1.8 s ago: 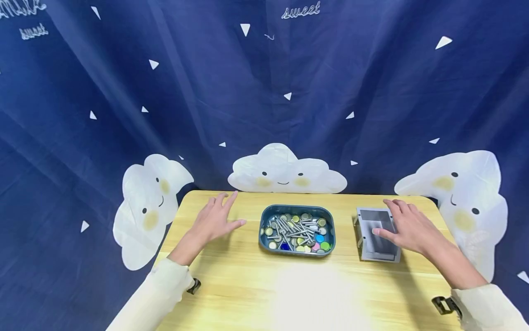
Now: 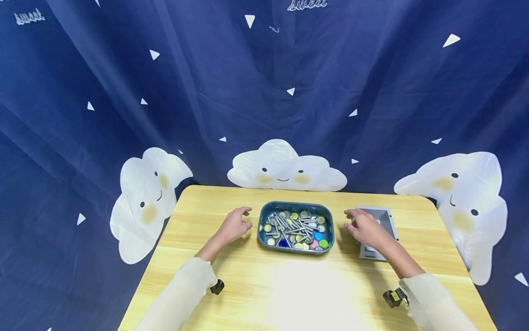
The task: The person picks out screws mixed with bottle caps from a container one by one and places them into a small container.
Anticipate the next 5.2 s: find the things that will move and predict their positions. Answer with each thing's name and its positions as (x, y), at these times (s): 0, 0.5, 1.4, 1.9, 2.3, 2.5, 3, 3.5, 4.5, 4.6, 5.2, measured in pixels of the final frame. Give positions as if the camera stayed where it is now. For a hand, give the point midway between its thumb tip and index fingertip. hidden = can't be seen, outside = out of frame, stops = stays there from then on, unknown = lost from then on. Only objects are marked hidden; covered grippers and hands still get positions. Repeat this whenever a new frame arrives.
left hand: (250, 217) (256, 216) (258, 216) (259, 216) stops
right hand: (344, 219) (340, 222) (333, 225) (331, 225) (332, 226) (334, 226) (336, 226) (337, 223) (300, 226) (299, 228) (294, 231)

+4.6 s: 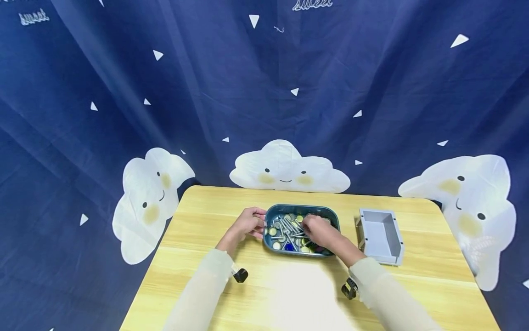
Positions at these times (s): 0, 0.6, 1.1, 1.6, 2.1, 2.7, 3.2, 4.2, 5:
silver screw: hidden hidden hidden hidden hidden (325, 228) (343, 224) (370, 221) (370, 225)
right hand: (301, 230) (297, 233) (298, 232) (299, 233) (308, 230) (331, 228) (346, 224) (373, 226) (372, 233)

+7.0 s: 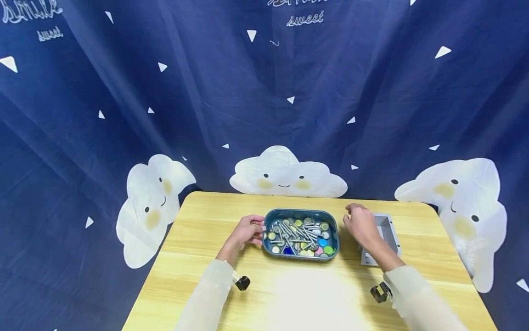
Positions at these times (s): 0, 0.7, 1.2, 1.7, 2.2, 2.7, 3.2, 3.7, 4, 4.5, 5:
silver screw: hidden hidden hidden hidden hidden hidden (310, 226) (323, 218) (336, 214) (357, 213) (368, 223)
right hand: (348, 213) (313, 225) (312, 234) (309, 236) (308, 234) (308, 233) (315, 229) (325, 222) (338, 217) (359, 216) (372, 231)

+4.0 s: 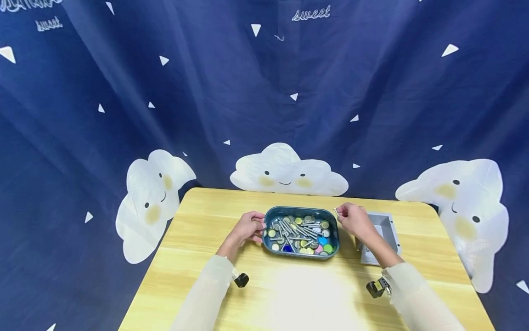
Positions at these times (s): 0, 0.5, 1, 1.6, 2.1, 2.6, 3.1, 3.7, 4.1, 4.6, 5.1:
silver screw: (337, 212) (358, 212) (369, 222) (367, 231) (367, 233) (367, 233) (371, 241) stops
right hand: (339, 216) (360, 215) (373, 230) (371, 236) (371, 238) (372, 236) (372, 222) (345, 209) (324, 212) (304, 224) (298, 229)

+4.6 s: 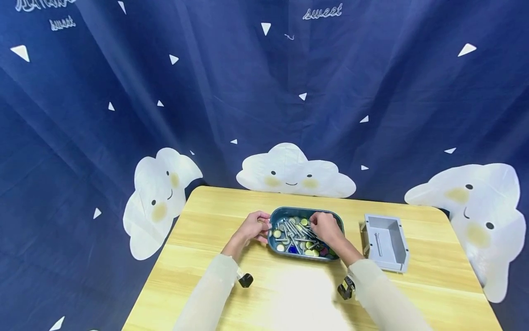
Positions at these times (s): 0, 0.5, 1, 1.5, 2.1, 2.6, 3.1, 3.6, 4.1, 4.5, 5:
silver screw: hidden hidden hidden hidden (319, 216) (337, 213) (365, 213) (377, 226) (374, 236) stops
right hand: (310, 225) (304, 230) (305, 232) (307, 229) (323, 222) (339, 217) (365, 216) (378, 230) (379, 242) stops

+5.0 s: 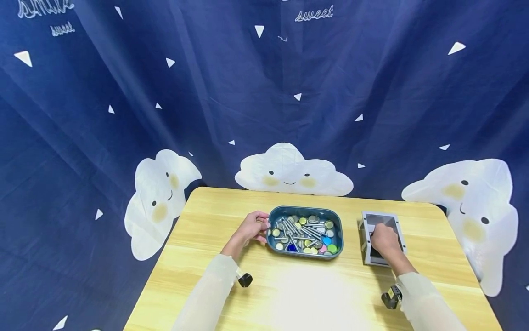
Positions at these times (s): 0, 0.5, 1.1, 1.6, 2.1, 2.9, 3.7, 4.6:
silver screw: (371, 235) (371, 237) (372, 247) stops
right hand: (379, 241) (379, 241) (379, 229) (351, 220) (323, 225) (301, 237) stops

